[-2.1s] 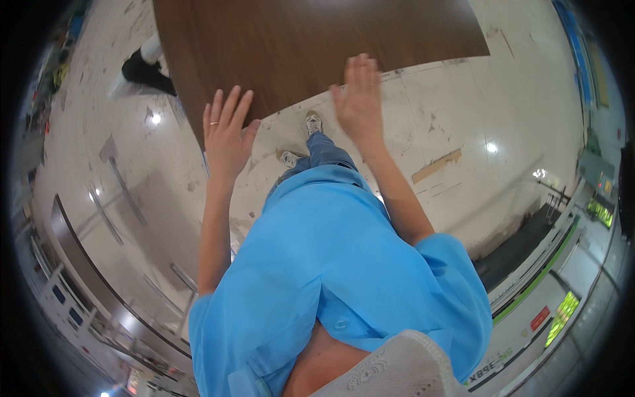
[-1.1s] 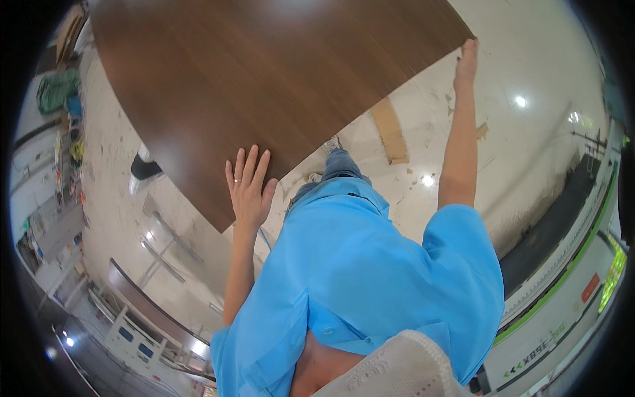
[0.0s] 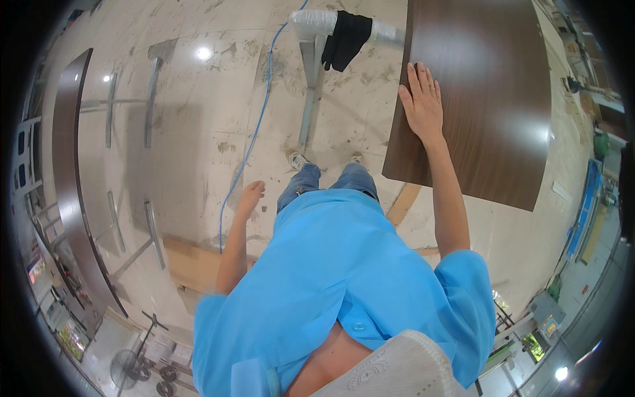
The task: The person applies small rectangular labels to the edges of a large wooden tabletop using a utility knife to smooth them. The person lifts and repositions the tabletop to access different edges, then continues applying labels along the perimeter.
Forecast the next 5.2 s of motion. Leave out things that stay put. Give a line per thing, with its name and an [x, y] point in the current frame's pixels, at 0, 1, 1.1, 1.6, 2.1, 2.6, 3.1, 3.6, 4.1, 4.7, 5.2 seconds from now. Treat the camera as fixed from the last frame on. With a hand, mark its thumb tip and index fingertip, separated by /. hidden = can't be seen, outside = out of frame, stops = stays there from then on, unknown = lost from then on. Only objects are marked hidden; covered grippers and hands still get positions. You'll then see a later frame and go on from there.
left hand: [263, 183]/[263, 181] [206, 113]/[211, 120] [194, 93]/[200, 100] [215, 19]/[219, 27] outside outside outside outside outside unknown
right hand: [402, 87]/[412, 65] outside outside outside outside outside outside unknown

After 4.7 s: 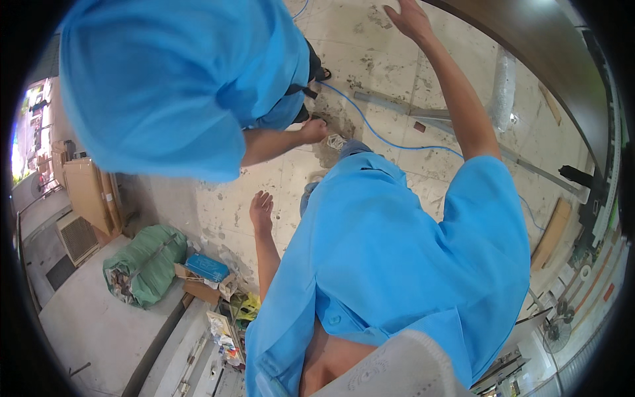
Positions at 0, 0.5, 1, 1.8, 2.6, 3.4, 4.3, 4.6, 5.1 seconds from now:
left hand: [256, 196]/[261, 191] [259, 225]/[264, 222] [228, 207]/[235, 204] [306, 217]/[306, 213] [293, 243]/[292, 235] [354, 269]/[349, 264] [411, 289]/[407, 284] [449, 312]/[447, 307] [477, 332]/[479, 327]
right hand: [385, 4]/outside [383, 128]/[383, 130] [281, 101]/[286, 102] [189, 236]/[191, 230] [224, 258]/[224, 253] [314, 310]/[313, 305] [387, 325]/[386, 323] [409, 323]/[406, 319] [400, 322]/[399, 320]

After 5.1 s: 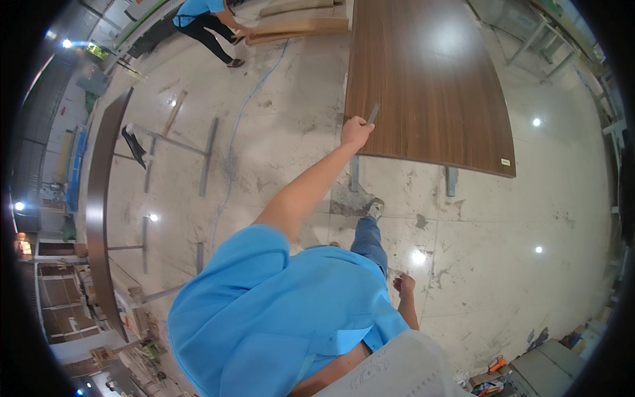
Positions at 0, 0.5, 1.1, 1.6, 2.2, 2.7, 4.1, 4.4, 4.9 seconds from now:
thin metal utility blade: [373, 114] [372, 118] [424, 172] [496, 182] [508, 176] [510, 171] [511, 174] [512, 175] [490, 170]
left hand: [372, 127]/[363, 127] [368, 128]/[363, 127] [411, 176]/[418, 168] [426, 115]/[431, 100] [422, 109]/[426, 96] [501, 171]/[507, 168] [506, 170]/[505, 170] [506, 170]/[506, 170] [478, 164]/[480, 164]
right hand: [401, 273]/[399, 274] [434, 211]/[430, 213] [412, 189]/[413, 183] [490, 193]/[490, 193] [503, 185]/[504, 184] [505, 188]/[506, 186] [505, 192]/[507, 189] [504, 192]/[506, 190] [478, 188]/[482, 183]

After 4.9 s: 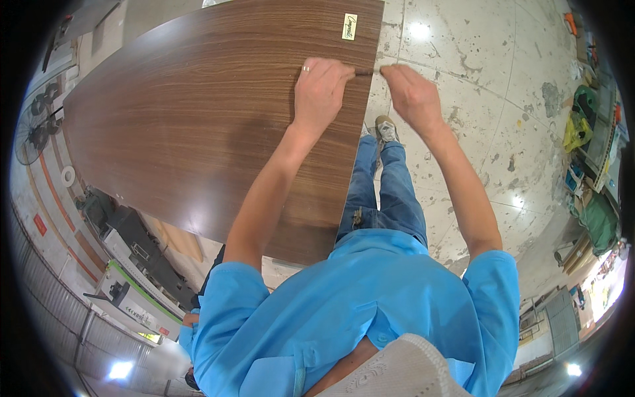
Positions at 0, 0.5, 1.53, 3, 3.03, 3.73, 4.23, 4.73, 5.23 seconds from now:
thin metal utility blade: [367, 72] [370, 52] [369, 64] [356, 95] [357, 93] [338, 200] [329, 246] [332, 227] [368, 195]
left hand: [348, 75]/[349, 73] [352, 49]/[352, 47] [348, 66]/[349, 64] [335, 109]/[335, 107] [337, 99]/[336, 96] [325, 202]/[325, 201] [316, 248]/[317, 247] [316, 230]/[318, 230] [345, 209]/[344, 196]
right hand: [392, 80]/[385, 72] [394, 56]/[388, 52] [390, 73]/[386, 66] [377, 103]/[373, 100] [379, 93]/[376, 92] [358, 202]/[351, 198] [344, 251]/[338, 248] [347, 232]/[343, 228] [369, 208]/[370, 202]

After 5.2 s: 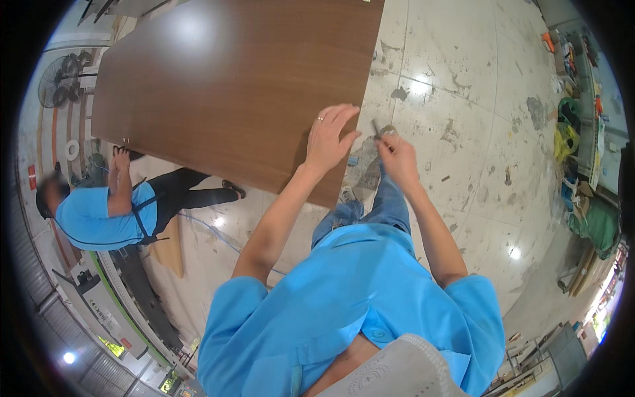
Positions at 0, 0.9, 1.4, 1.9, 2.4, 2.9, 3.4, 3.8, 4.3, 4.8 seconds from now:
thin metal utility blade: [377, 131] [375, 18] outside outside outside [377, 1] outside outside outside [411, 18]
left hand: [356, 134]/[357, 115] [371, 17]/[368, 2] outside outside outside outside outside outside outside [402, 30]/[400, 33]
right hand: [378, 144]/[379, 142] [388, 23]/[390, 23] [384, 1]/[391, 3] [385, 0]/[387, 2] outside [385, 7]/[387, 8] [386, 0]/[388, 2] outside/[391, 1] outside/[395, 2] [410, 29]/[407, 31]

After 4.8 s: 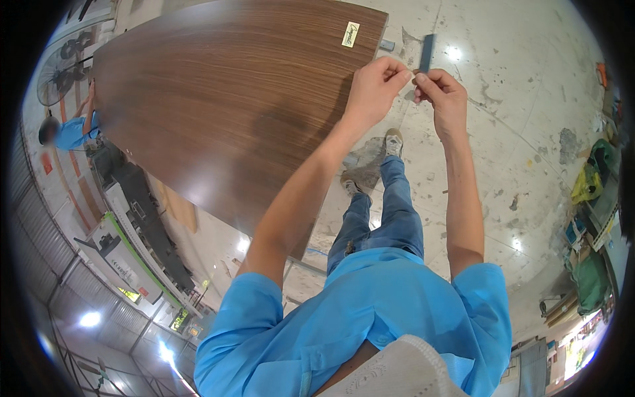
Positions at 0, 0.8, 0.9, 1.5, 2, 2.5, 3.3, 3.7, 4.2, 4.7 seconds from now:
thin metal utility blade: [427, 55] [391, 8] [390, 9] [395, 15] [364, 89] [336, 155] [409, 39] [406, 20] [349, 127] [298, 248]
left hand: [407, 77]/[404, 77] [239, 188]/[223, 179] [238, 190]/[222, 180] [239, 190]/[224, 180] [240, 188]/[225, 178] [244, 174]/[226, 165] [242, 176]/[227, 167] [242, 183]/[227, 174] [244, 173]/[227, 164] [245, 167]/[228, 158]
right hand: [420, 76]/[416, 74] [392, 18]/[388, 4] [393, 18]/[387, 3] [399, 36]/[393, 14] [397, 22]/[390, 8] [348, 164]/[335, 151] [400, 55]/[400, 41] [405, 3]/outside [357, 138]/[350, 125] [313, 252]/[297, 243]

